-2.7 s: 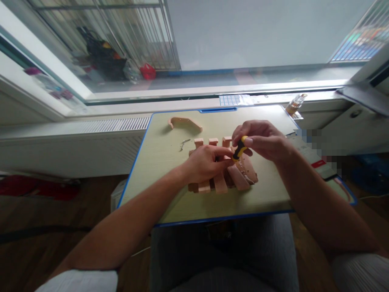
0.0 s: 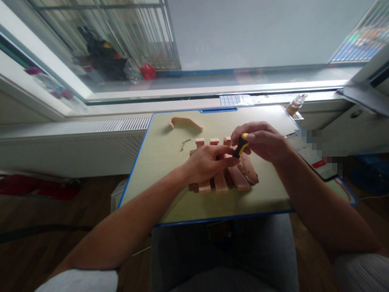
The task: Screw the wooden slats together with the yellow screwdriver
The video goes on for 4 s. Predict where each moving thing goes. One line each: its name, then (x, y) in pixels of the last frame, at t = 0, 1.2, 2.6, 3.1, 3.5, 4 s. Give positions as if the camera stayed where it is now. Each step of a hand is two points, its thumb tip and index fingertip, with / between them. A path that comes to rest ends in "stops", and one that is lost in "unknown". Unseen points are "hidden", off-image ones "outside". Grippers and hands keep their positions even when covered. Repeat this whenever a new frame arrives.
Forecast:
right hand: (244, 137)/(234, 141) (242, 146)/(238, 143) (243, 146)/(246, 141) (244, 138)/(234, 139) (243, 144)/(240, 141) (243, 141)/(241, 137)

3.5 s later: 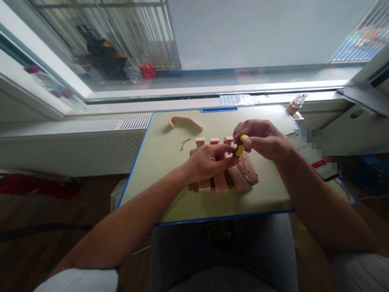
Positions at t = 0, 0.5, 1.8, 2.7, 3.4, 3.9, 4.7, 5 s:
right hand: (243, 144)/(240, 141) (243, 141)/(241, 137) (241, 139)/(233, 141) (239, 143)/(239, 141) (240, 140)/(239, 141) (240, 141)/(241, 140) (242, 136)/(233, 141) (240, 137)/(233, 142)

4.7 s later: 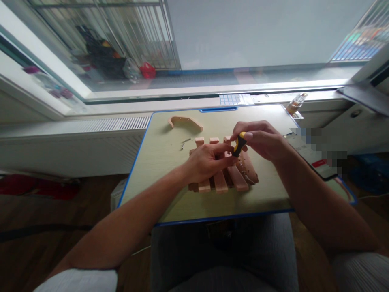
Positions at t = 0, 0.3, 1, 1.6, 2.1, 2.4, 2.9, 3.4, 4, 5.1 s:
right hand: (242, 136)/(233, 140) (240, 136)/(233, 142) (238, 143)/(241, 143) (236, 143)/(238, 142) (237, 144)/(235, 143) (234, 147)/(240, 145) (232, 145)/(232, 144) (234, 148)/(233, 144) (232, 149)/(235, 144) (231, 154)/(237, 147)

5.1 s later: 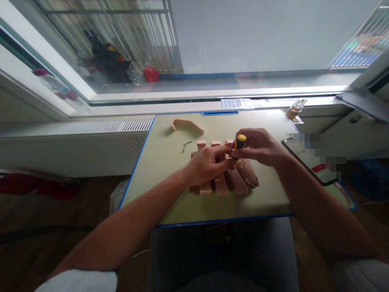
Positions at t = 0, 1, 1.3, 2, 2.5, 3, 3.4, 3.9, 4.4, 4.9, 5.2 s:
yellow and black screwdriver: (239, 145) (240, 146) (238, 146) (257, 133) (245, 135) (240, 137) stops
curved wooden slat: (188, 124) (188, 124) (188, 124) (188, 124) (188, 124) (185, 131) (177, 132) (180, 128) (232, 113) (248, 139) (254, 160)
left hand: (236, 161)/(233, 161) (226, 162)/(221, 164) (224, 157)/(218, 162) (222, 151)/(218, 155) (176, 127)/(170, 118) (168, 126)/(168, 129) (173, 123)/(170, 129) (183, 129)/(180, 131) (208, 135)/(212, 127) (223, 151)/(233, 134) (212, 147)/(214, 146)
right hand: (232, 158)/(238, 151) (220, 154)/(245, 149) (219, 150)/(244, 150) (252, 116)/(261, 130) (241, 138)/(244, 137) (238, 140)/(242, 136) (238, 139)/(241, 137) (237, 140)/(241, 137) (246, 118)/(242, 123) (246, 122)/(245, 127) (244, 143)/(248, 142)

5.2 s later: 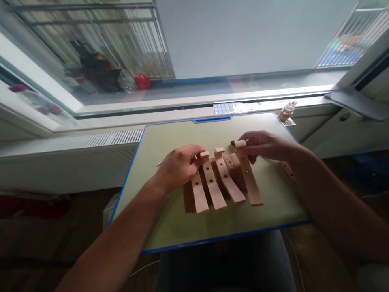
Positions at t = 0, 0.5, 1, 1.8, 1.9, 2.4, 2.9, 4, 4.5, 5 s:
curved wooden slat: (249, 174) (235, 176) (236, 179) stops
small metal screw: hidden hidden hidden hidden hidden (171, 163) (197, 146) (233, 164) (232, 166) hidden
left hand: (206, 159)/(208, 156) (197, 160)/(204, 158) (201, 160)/(203, 157) (175, 146)/(173, 148) (170, 152)/(169, 152) (167, 164)/(164, 164) (197, 147)/(195, 146) (225, 174)/(231, 170) (235, 174)/(231, 174) (235, 174)/(232, 176)
right hand: (237, 154)/(242, 151) (227, 156)/(234, 159) (229, 158)/(239, 162) (230, 160)/(234, 160) (234, 158)/(233, 155) (237, 153)/(242, 151) (244, 136)/(251, 141) (239, 163)/(245, 165) (236, 167)/(238, 167) (234, 164)/(233, 166)

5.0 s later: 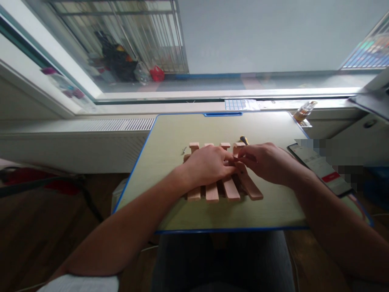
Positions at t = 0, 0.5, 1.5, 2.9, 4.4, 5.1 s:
yellow and black screwdriver: (244, 141) (244, 141) (244, 141) (258, 139) (251, 145) (250, 146)
left hand: (242, 167)/(238, 171) (235, 164)/(235, 171) (235, 166)/(238, 163) (237, 167)/(237, 167) (266, 127)/(259, 126) (261, 131)/(268, 133)
right hand: (242, 158)/(240, 161) (241, 159)/(239, 160) (253, 147)/(256, 146) (246, 146)/(254, 143) (239, 149)/(249, 150) (243, 153)/(245, 151)

